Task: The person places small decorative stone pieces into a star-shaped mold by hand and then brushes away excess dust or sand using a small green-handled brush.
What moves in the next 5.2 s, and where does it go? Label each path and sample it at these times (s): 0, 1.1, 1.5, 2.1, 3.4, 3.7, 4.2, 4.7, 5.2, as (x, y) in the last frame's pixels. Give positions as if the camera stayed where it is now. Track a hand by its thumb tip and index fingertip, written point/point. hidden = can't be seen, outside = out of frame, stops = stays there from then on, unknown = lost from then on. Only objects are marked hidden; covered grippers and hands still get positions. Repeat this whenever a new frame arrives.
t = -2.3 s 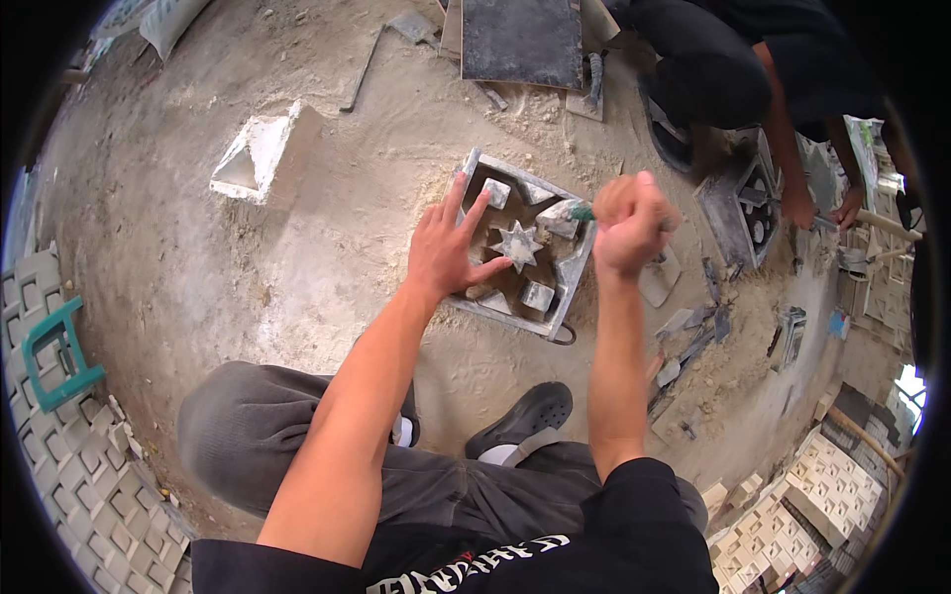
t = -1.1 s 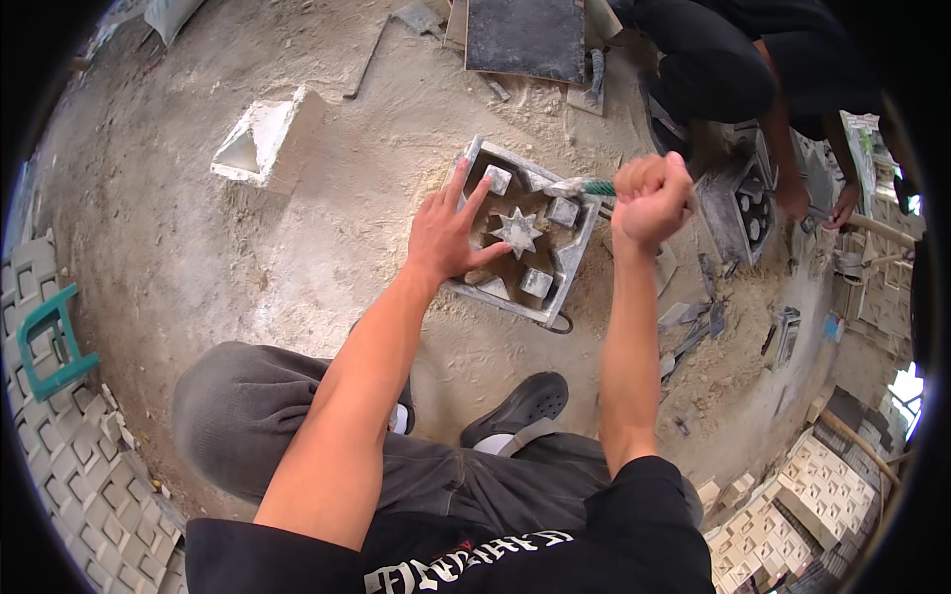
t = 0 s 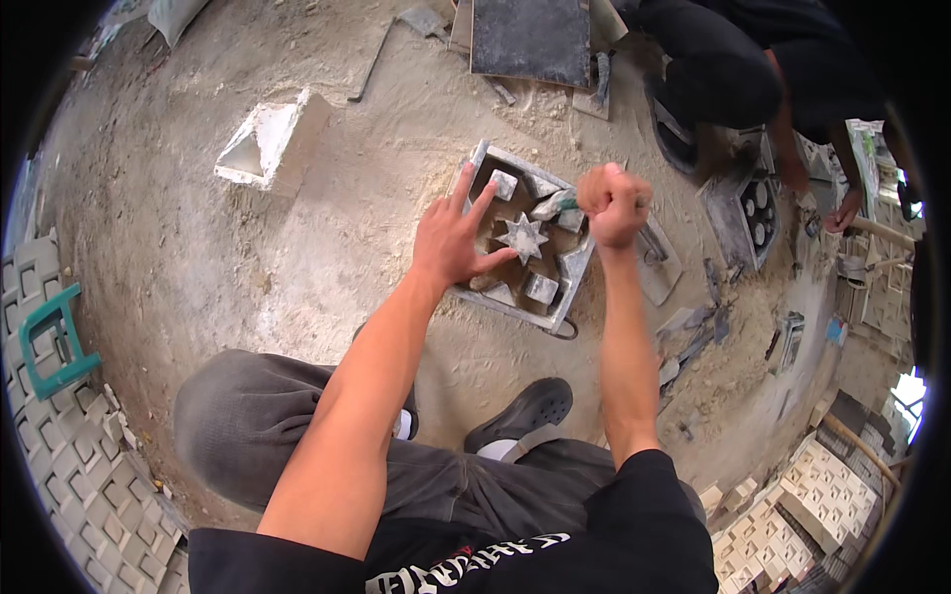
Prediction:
green-handled tamping tool: (569, 200) (583, 207) (586, 207) (565, 208) (569, 204) (544, 203) (545, 199) (557, 183) (545, 191)
right hand: (615, 163)/(613, 205) (621, 177)/(625, 214) (617, 174)/(619, 211) (608, 171)/(599, 207) (630, 164)/(610, 199) (579, 160)/(575, 200) (570, 147)/(567, 187) (596, 132)/(587, 179) (575, 139)/(566, 178)

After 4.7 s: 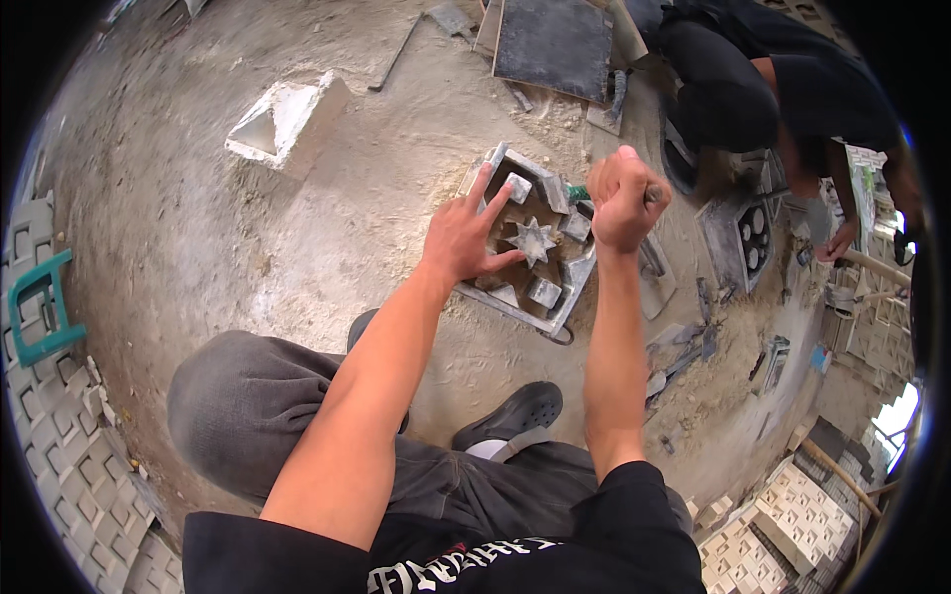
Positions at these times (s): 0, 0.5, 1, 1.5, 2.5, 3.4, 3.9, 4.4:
green-handled tamping tool: (580, 193) (564, 200) (566, 188) (563, 197) (559, 207) (579, 191) (576, 199) (568, 202)
right hand: (621, 149)/(607, 193) (597, 154)/(584, 190) (609, 139)/(596, 180) (608, 154)/(587, 190) (610, 170)/(587, 197) (630, 155)/(611, 191) (594, 158)/(596, 195) (576, 166)/(583, 202)

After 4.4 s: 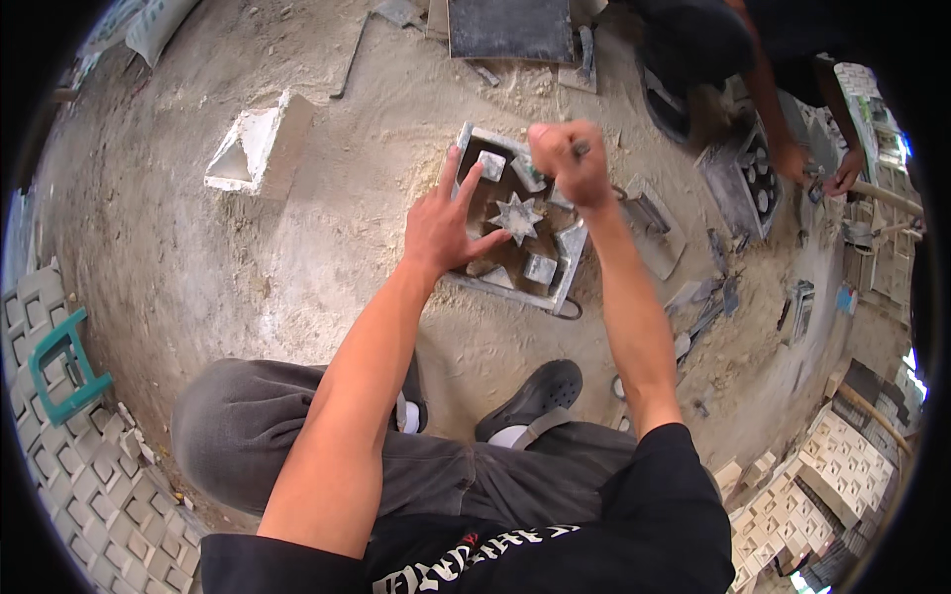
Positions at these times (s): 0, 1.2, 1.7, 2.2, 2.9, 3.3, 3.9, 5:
green-handled tamping tool: (536, 171) (534, 169) (542, 165) (566, 178) (560, 178) (571, 171) (568, 173) (573, 194)
right hand: (536, 131)/(553, 168) (546, 121)/(545, 155) (564, 117)/(572, 156) (605, 133)/(582, 168) (608, 147)/(611, 187) (599, 144)/(608, 181) (591, 153)/(602, 183) (590, 144)/(585, 188)

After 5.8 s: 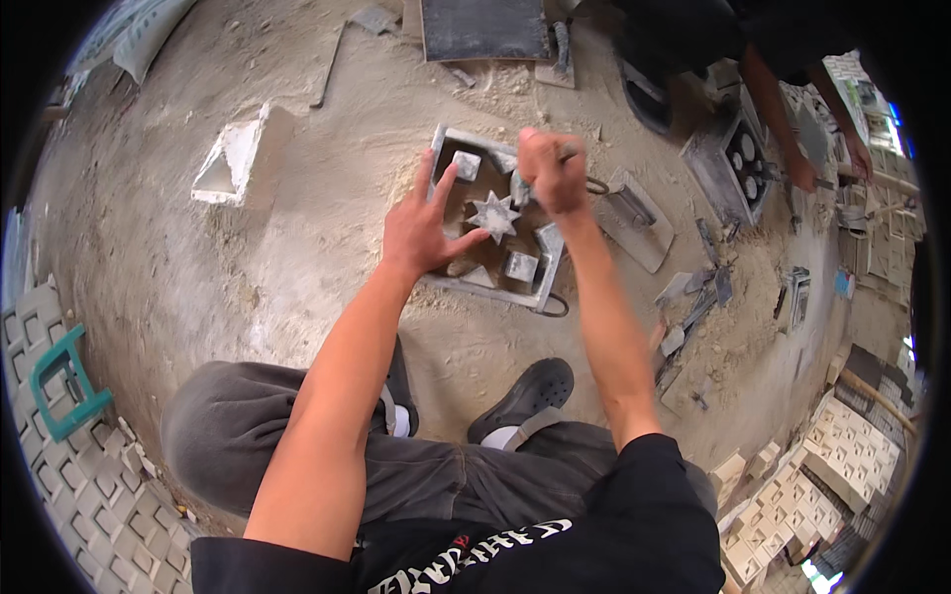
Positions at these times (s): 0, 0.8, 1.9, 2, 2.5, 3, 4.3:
green-handled tamping tool: (525, 183) (531, 176) (543, 172) (535, 179) (521, 187) (548, 178) (534, 181)
right hand: (533, 130)/(541, 173) (546, 124)/(554, 171) (558, 128)/(568, 175) (534, 134)/(547, 175) (519, 132)/(532, 175) (560, 133)/(566, 175) (548, 143)/(559, 175)

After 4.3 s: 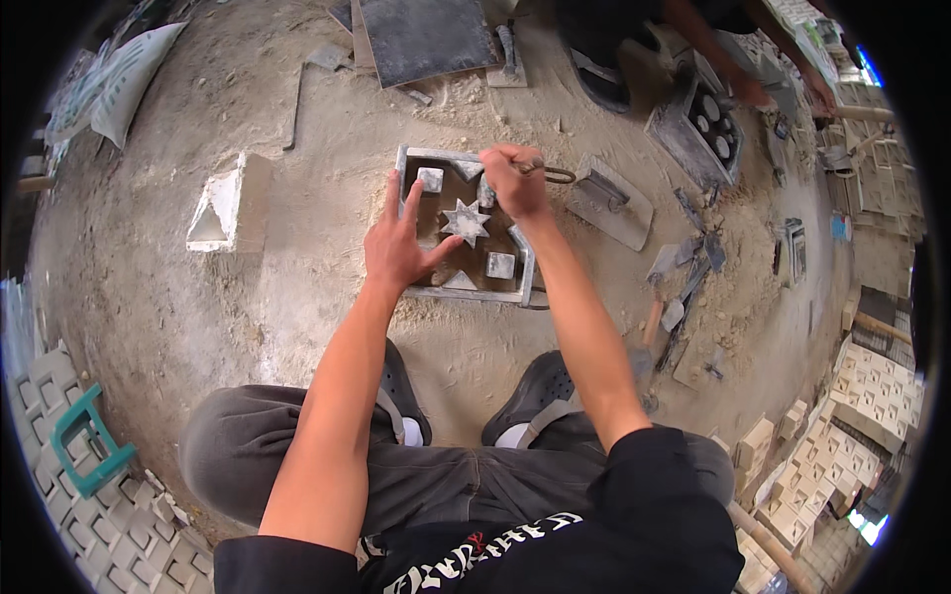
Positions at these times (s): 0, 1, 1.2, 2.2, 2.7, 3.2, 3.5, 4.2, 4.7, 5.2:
green-handled tamping tool: (489, 186) (520, 157) (527, 163) (524, 167) (511, 161) (516, 168) (517, 164) (535, 170) (526, 167) (498, 167)
right hand: (494, 148)/(511, 176) (567, 88)/(564, 140) (558, 101)/(555, 148) (547, 121)/(557, 161) (529, 111)/(546, 150) (516, 120)/(538, 154) (534, 117)/(551, 151) (549, 122)/(565, 160) (543, 119)/(558, 156) (502, 126)/(526, 157)

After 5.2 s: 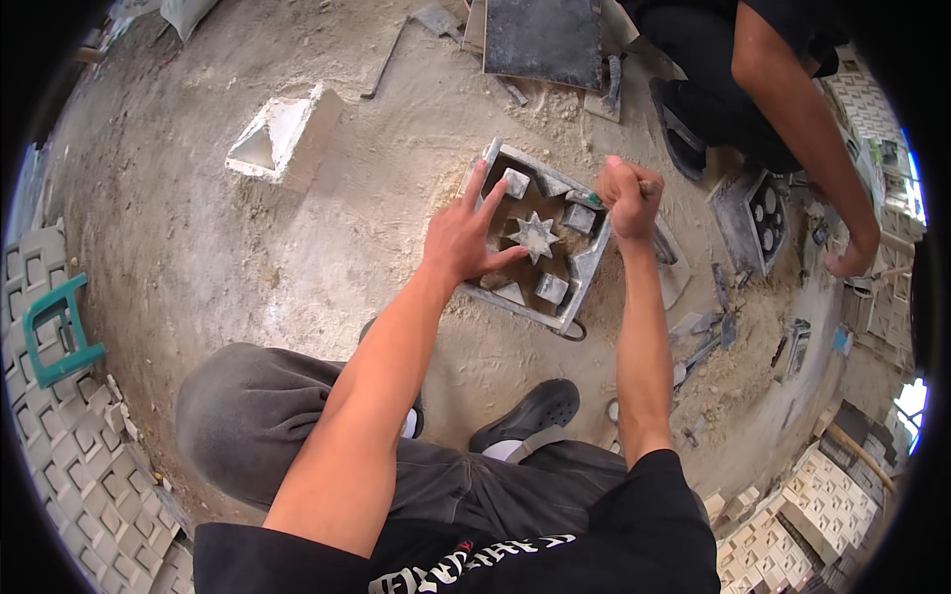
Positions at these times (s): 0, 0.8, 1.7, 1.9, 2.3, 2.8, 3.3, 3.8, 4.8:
green-handled tamping tool: (596, 198) (594, 190) (604, 203) (582, 207) (575, 209) (598, 202) (594, 204) (566, 207) (599, 207)
right hand: (615, 161)/(623, 198) (632, 141)/(627, 184) (651, 173)/(647, 210) (594, 182)/(604, 212) (582, 172)/(596, 204) (628, 161)/(633, 202) (633, 162)/(620, 201) (598, 171)/(586, 203) (638, 180)/(637, 214)

